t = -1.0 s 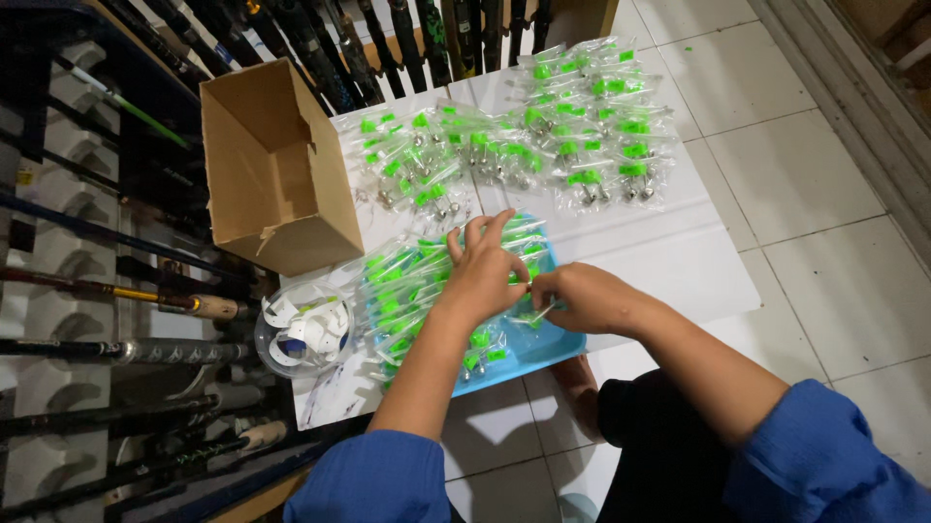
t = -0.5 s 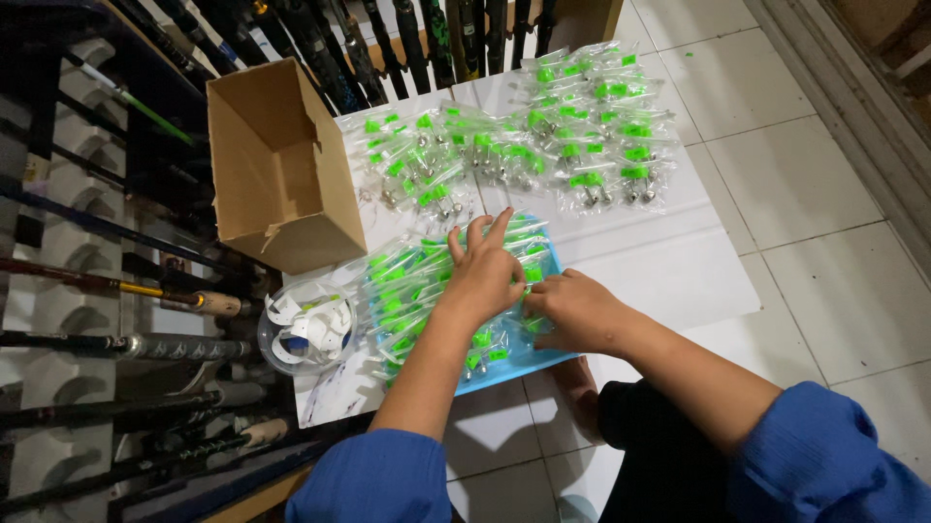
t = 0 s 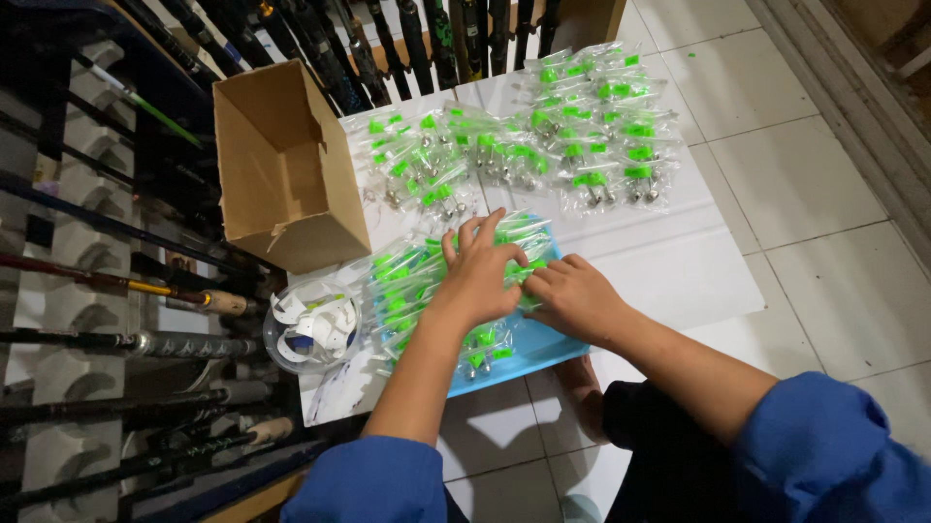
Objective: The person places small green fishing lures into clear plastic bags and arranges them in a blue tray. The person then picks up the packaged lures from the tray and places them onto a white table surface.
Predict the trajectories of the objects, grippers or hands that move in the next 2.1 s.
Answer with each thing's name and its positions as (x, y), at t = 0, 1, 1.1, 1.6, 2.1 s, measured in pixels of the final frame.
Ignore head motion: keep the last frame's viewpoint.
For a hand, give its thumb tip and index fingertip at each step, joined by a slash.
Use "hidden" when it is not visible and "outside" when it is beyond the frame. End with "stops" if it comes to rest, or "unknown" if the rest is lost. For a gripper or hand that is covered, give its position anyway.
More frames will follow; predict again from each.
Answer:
left hand: (519, 291)/(523, 271) (517, 291)/(506, 293) (518, 289)/(510, 284) (588, 367)/(551, 328) (601, 368)/(559, 303)
right hand: (532, 313)/(536, 290) (539, 335)/(531, 330) (537, 330)/(530, 326) (544, 322)/(541, 329) (570, 292)/(562, 300)

